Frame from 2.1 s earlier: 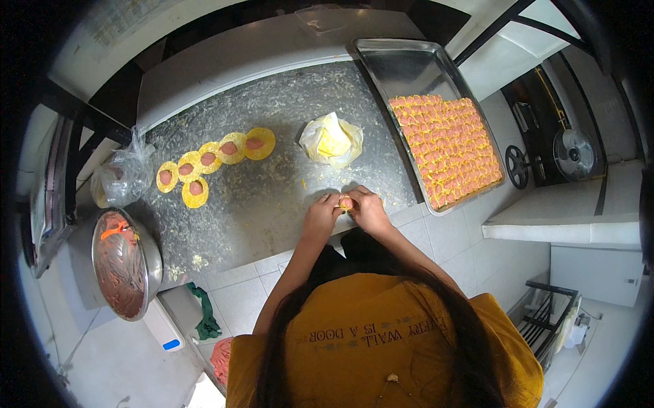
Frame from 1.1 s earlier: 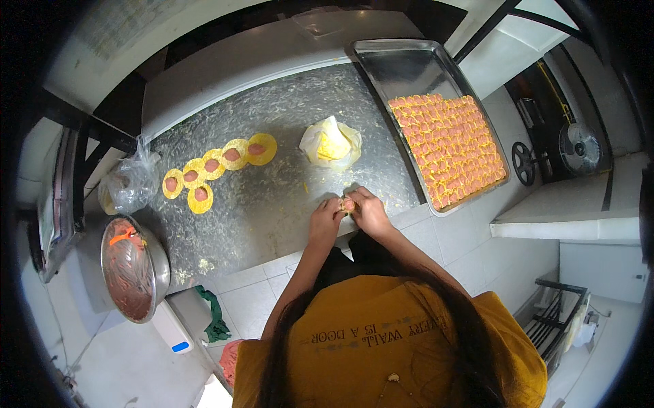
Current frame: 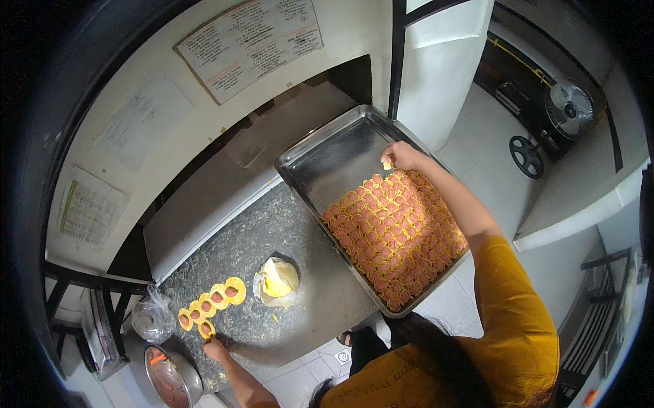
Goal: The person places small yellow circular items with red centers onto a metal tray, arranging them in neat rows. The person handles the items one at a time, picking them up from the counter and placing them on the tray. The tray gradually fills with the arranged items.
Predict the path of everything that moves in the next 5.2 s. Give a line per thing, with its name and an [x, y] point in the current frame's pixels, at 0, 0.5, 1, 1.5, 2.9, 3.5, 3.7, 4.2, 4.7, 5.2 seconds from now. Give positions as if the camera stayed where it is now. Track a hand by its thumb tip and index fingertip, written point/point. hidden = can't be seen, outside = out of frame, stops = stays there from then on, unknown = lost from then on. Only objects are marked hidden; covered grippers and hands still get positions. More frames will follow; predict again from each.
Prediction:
yellow dumpling wrapper with meat filling: [387, 162] [380, 174] [381, 176] hidden hidden hidden hidden hidden hidden hidden
yellow dumpling wrapper with meat filling: [206, 329] [219, 334] [221, 335] [218, 336] [303, 326] [297, 326] [296, 325] [299, 325] [304, 330] [310, 332]
left hand: [212, 336]/[210, 341] [224, 337]/[222, 341] [222, 342]/[224, 346] [216, 342]/[216, 335] [299, 327]/[294, 314] [302, 324]/[299, 316] [302, 324]/[299, 317] [304, 328]/[299, 322] [316, 327]/[305, 318] [321, 329]/[313, 325]
right hand: [395, 164]/[386, 159] [389, 174]/[376, 173] [384, 176]/[375, 174] [374, 162]/[363, 152] [326, 305]/[325, 305] [315, 319]/[308, 313] [314, 316]/[309, 310] [323, 317]/[316, 309] [322, 322]/[313, 316] [327, 324]/[315, 318]

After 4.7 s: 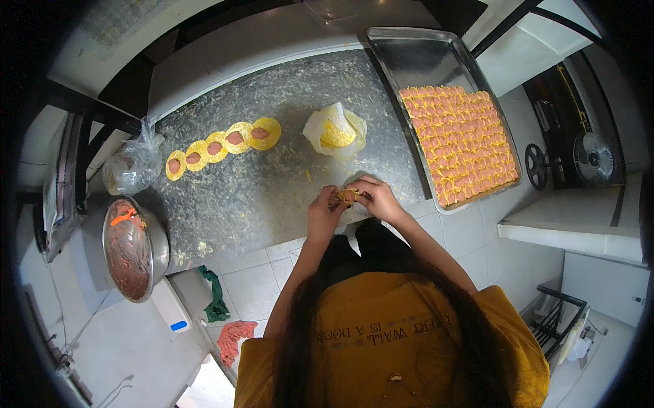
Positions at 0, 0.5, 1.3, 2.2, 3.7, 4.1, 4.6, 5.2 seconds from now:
yellow dumpling wrapper with meat filling: [347, 196] [353, 200] [356, 193] [355, 194] [353, 194] [355, 196] [461, 138] [456, 83]
yellow dumpling wrapper with meat filling: [175, 165] [175, 165] [175, 165] [175, 165] [175, 165] [175, 165] [175, 190] [277, 246]
left hand: [345, 203]/[336, 189] [351, 207]/[343, 199] [355, 200]/[346, 190] [351, 201]/[348, 188] [344, 200]/[339, 186] [179, 186]/[176, 191] [163, 195]/[168, 188] [256, 265]/[256, 251]
right hand: [356, 198]/[351, 188] [361, 203]/[352, 191] [366, 195]/[353, 183] [362, 196]/[356, 186] [359, 197]/[358, 180] [361, 201]/[355, 189] [455, 143]/[456, 132] [462, 85]/[456, 79]

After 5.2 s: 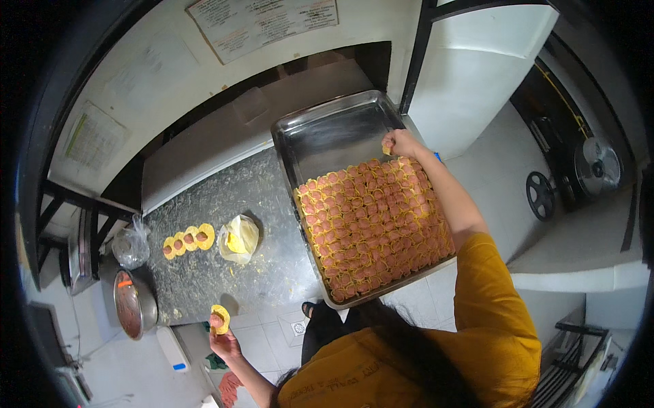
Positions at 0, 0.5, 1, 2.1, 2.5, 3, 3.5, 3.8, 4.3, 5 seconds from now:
yellow dumpling wrapper with meat filling: [387, 148] [381, 156] [380, 160] hidden hidden hidden hidden hidden hidden hidden
yellow dumpling wrapper with meat filling: [219, 319] [230, 315] [240, 310] [279, 276] [276, 279] [273, 282] [277, 289] [280, 289] stops
left hand: [210, 330]/[211, 320] [220, 328]/[221, 319] [228, 322]/[229, 311] [268, 278]/[272, 271] [275, 279]/[275, 272] [270, 286]/[269, 276] [283, 291]/[277, 284] [287, 291]/[282, 280] stops
right hand: [393, 149]/[387, 144] [383, 158]/[378, 154] [383, 158]/[376, 154] [294, 264]/[291, 262] [291, 279]/[286, 269] [291, 287]/[288, 275] [291, 293]/[284, 279] [293, 289]/[284, 280] [298, 291]/[288, 280] [299, 291]/[289, 280]

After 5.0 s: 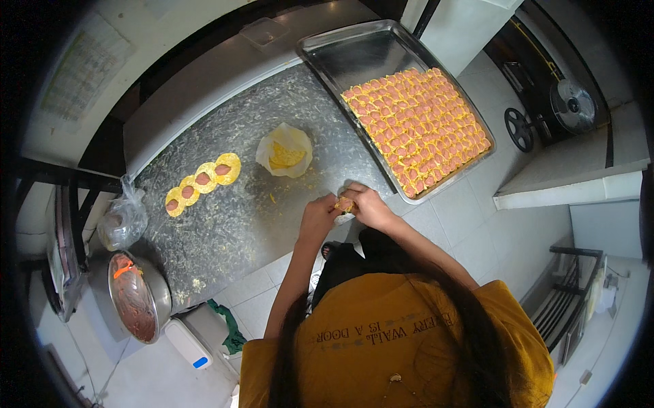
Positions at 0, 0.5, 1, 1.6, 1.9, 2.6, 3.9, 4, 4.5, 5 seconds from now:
yellow dumpling wrapper with meat filling: [344, 205] [345, 203] [344, 202] [346, 201] [344, 199] [347, 202] [409, 66] [407, 68] [403, 73] [401, 75]
yellow dumpling wrapper with meat filling: [174, 203] [174, 203] [174, 203] [174, 203] [174, 203] [174, 203] [261, 288] [266, 291] [292, 257] [312, 232]
left hand: [342, 210]/[334, 204] [342, 210]/[333, 204] [341, 207]/[337, 197] [344, 207]/[335, 200] [342, 205]/[334, 199] [230, 220]/[227, 218] [252, 306]/[246, 292] [259, 311]/[253, 297] [279, 280]/[272, 265] [295, 253]/[290, 236]
right hand: [354, 206]/[342, 195] [351, 204]/[341, 189] [351, 204]/[341, 189] [354, 205]/[344, 187] [353, 203]/[346, 190] [358, 204]/[336, 192] [416, 68]/[406, 64] [413, 69]/[403, 67] [407, 76]/[398, 73] [403, 73]/[399, 73]

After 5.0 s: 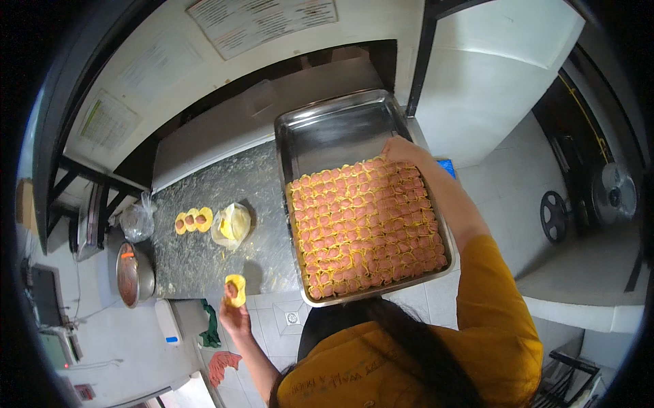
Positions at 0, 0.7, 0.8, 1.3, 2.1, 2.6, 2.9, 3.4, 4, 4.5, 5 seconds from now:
yellow dumpling wrapper with meat filling: [235, 291] [257, 264] [259, 265] [255, 268] [254, 279] [255, 281] [258, 280] stops
left hand: [223, 299]/[226, 286] [252, 267]/[254, 256] [255, 269]/[257, 258] [258, 269]/[257, 260] [263, 283]/[261, 270] [268, 282]/[265, 270] [269, 283]/[267, 272] [270, 279]/[268, 269] stops
right hand: [387, 156]/[385, 155] [274, 254]/[272, 253] [277, 256]/[275, 254] [273, 265]/[269, 256] [274, 282]/[265, 268] [275, 283]/[267, 272] [277, 281]/[269, 270] [277, 279]/[268, 268] stops

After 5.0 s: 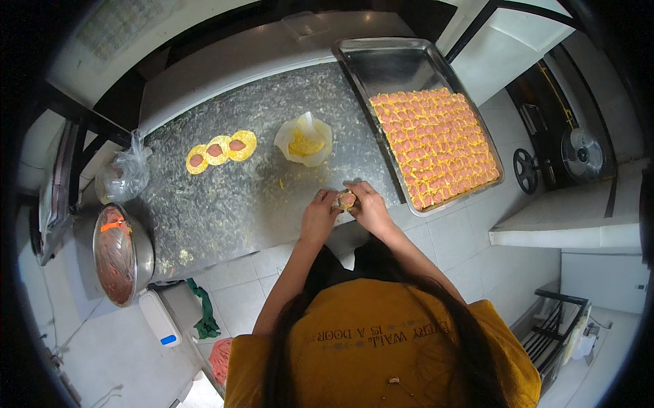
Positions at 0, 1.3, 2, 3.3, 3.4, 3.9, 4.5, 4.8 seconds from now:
yellow dumpling wrapper with meat filling: [346, 200] [345, 201] [454, 108] [437, 92] [437, 92] [435, 94] hidden hidden
yellow dumpling wrapper with meat filling: [197, 160] [197, 160] [191, 193] [294, 226] [293, 227] [305, 223] [350, 177] [337, 194]
left hand: [339, 208]/[337, 196] [215, 183]/[213, 182] [179, 204]/[182, 194] [275, 249]/[274, 233] [275, 250]/[274, 233] [287, 244]/[287, 229] [331, 182]/[334, 171] [320, 200]/[322, 189]
right hand: [353, 204]/[347, 188] [350, 207]/[343, 195] [454, 107]/[452, 101] [439, 92]/[435, 91] [439, 92]/[435, 91] [439, 92]/[433, 91] [367, 160]/[356, 164] [350, 183]/[345, 185]

